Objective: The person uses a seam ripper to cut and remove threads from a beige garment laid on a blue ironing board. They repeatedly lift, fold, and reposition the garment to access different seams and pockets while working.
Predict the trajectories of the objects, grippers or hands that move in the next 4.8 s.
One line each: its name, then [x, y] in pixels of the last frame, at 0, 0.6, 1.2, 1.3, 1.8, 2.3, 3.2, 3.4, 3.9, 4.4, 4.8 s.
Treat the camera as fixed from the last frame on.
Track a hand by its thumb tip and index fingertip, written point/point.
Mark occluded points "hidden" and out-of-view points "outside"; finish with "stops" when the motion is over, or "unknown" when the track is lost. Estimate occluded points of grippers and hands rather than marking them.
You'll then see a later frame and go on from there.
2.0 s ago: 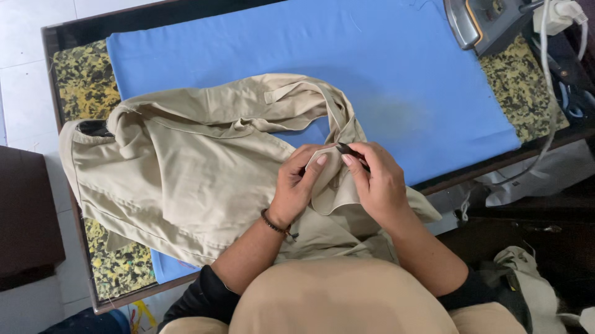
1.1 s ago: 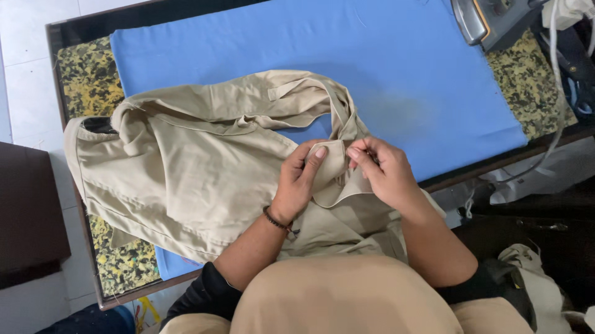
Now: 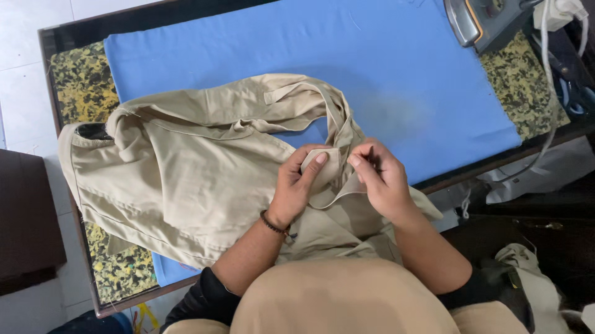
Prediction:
beige long-sleeved shirt: [232, 177] [236, 178] [238, 178] [239, 179] [249, 184] [254, 186] [233, 183] stops
black thread snips: [373, 162] [347, 154] [424, 144] [425, 156] [409, 169] [391, 137] [397, 164] [392, 160] [387, 153] [374, 153] [393, 156]
left hand: [323, 154]/[330, 147] [317, 151]/[322, 144] [322, 158]/[327, 149] [325, 158]/[330, 149] [378, 259]/[389, 231] [359, 127]/[352, 126] [349, 144]/[342, 130] [351, 145]/[343, 130] [349, 145]/[341, 130] [352, 148]/[344, 133] [348, 149]/[339, 130]
right hand: [354, 154]/[352, 162] [338, 157]/[345, 146] [408, 141]/[417, 130] [407, 149]/[416, 140] [380, 166]/[378, 155] [362, 136]/[375, 134] [389, 159]/[392, 140] [380, 159]/[387, 144] [379, 153]/[387, 142] [373, 154]/[377, 145] [375, 152]/[385, 140]

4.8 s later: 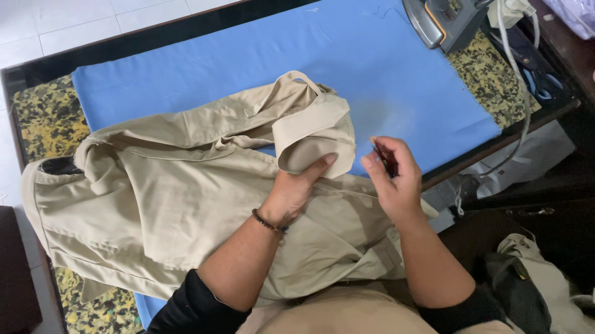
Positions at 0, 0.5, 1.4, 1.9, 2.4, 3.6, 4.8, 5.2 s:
black thread snips: [383, 159] [380, 150] [366, 152] [379, 155] [395, 149] [365, 159] [365, 151] [368, 153]
right hand: [365, 157]/[373, 143] [360, 145]/[356, 156] [357, 151]/[361, 145] [357, 153]/[367, 142] [372, 143]/[377, 153] [355, 154]/[361, 151] [352, 148]/[359, 144] [354, 145]/[361, 149]

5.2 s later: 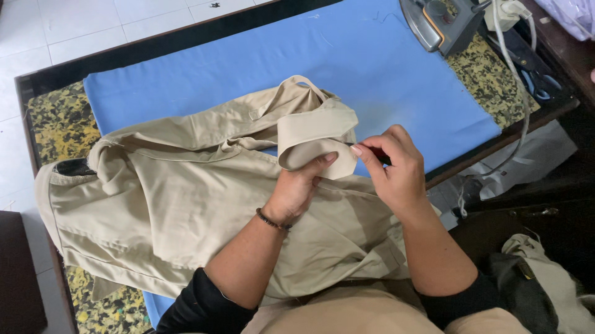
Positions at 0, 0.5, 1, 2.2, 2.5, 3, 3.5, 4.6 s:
beige long-sleeved shirt: [229, 207] [229, 208] [230, 208] [219, 206] [215, 201] [213, 194] [214, 194] [212, 200]
black thread snips: [370, 151] [380, 149] [372, 146] [301, 78] [308, 76] [293, 102] [293, 104] [286, 96]
left hand: [340, 156]/[331, 143] [339, 155]/[332, 143] [340, 156]/[332, 147] [263, 116]/[265, 117] [246, 109]/[250, 112] [262, 112]/[258, 103] [267, 116]/[261, 104] [243, 109]/[241, 107]
right hand: [357, 144]/[363, 148] [360, 140]/[368, 132] [342, 152]/[360, 136] [273, 75]/[276, 86] [289, 68]/[288, 62] [269, 104]/[277, 99] [280, 98]/[278, 96] [276, 100]/[272, 82]

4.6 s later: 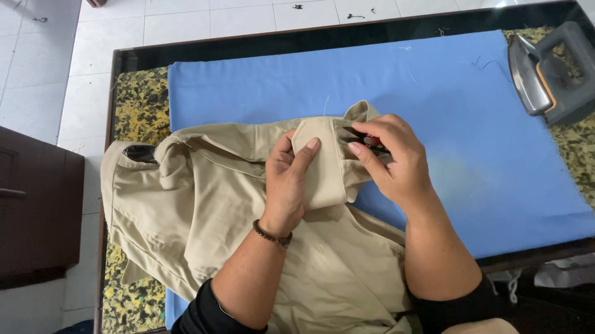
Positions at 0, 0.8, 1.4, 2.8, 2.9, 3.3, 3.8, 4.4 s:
black thread snips: [364, 140] [353, 142] [356, 141] [361, 150] [363, 148] [365, 139] [363, 141] [399, 137]
left hand: [313, 139]/[311, 134] [316, 139]/[314, 132] [319, 141]/[316, 133] [328, 147]/[325, 138] [329, 147]/[327, 140] [330, 149]/[327, 139] [336, 152]/[334, 139] [338, 153]/[335, 141]
right hand: [352, 142]/[353, 122] [349, 142]/[348, 129] [350, 140]/[348, 131] [360, 150]/[357, 146] [361, 148]/[359, 145] [361, 140]/[359, 129] [360, 139]/[357, 132] [375, 129]/[378, 118]

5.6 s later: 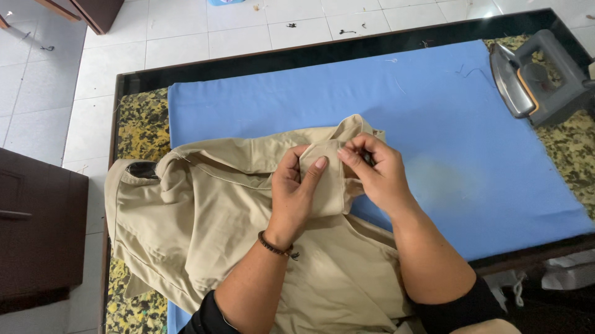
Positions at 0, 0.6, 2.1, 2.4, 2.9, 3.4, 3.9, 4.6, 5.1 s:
beige long-sleeved shirt: [258, 232] [258, 231] [259, 235] [258, 235] [259, 236] [259, 237] [265, 241] [280, 234] [279, 240]
black thread snips: [366, 156] [358, 154] [329, 154] [330, 154] [351, 148] [422, 134] [463, 232] [525, 279] [528, 315]
left hand: [323, 159]/[318, 149] [305, 150]/[301, 143] [298, 148]/[297, 149] [298, 150]/[297, 151] [303, 149]/[301, 151] [325, 163]/[332, 147] [333, 188]/[331, 169] [324, 183]/[304, 154] [234, 111]/[227, 114]
right hand: [340, 151]/[345, 158] [330, 161]/[341, 144] [326, 158]/[334, 149] [328, 157]/[333, 152] [340, 150]/[344, 140] [389, 122]/[399, 121] [447, 215]/[438, 207] [501, 255]/[503, 275] [491, 304]/[492, 299]

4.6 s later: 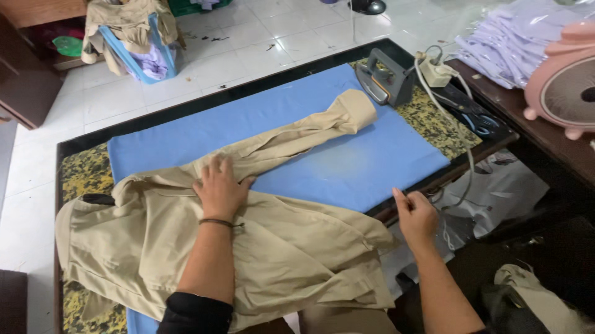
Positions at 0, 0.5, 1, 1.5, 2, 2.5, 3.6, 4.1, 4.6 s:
beige long-sleeved shirt: [228, 237] [224, 235] [240, 201] [232, 205] stops
black thread snips: [410, 205] [418, 228] [413, 101] [388, 152] [394, 139] [427, 149] [403, 167] [379, 163] [371, 164]
left hand: [249, 178]/[228, 161] [162, 138]/[157, 142] unknown
right hand: [390, 194]/[398, 209] [394, 230]/[396, 228] [401, 95]/[392, 94] [373, 157]/[377, 150] [382, 141]/[385, 145] [421, 148]/[424, 152] [387, 163]/[386, 158] [373, 166]/[382, 151] [367, 165]/[373, 160]

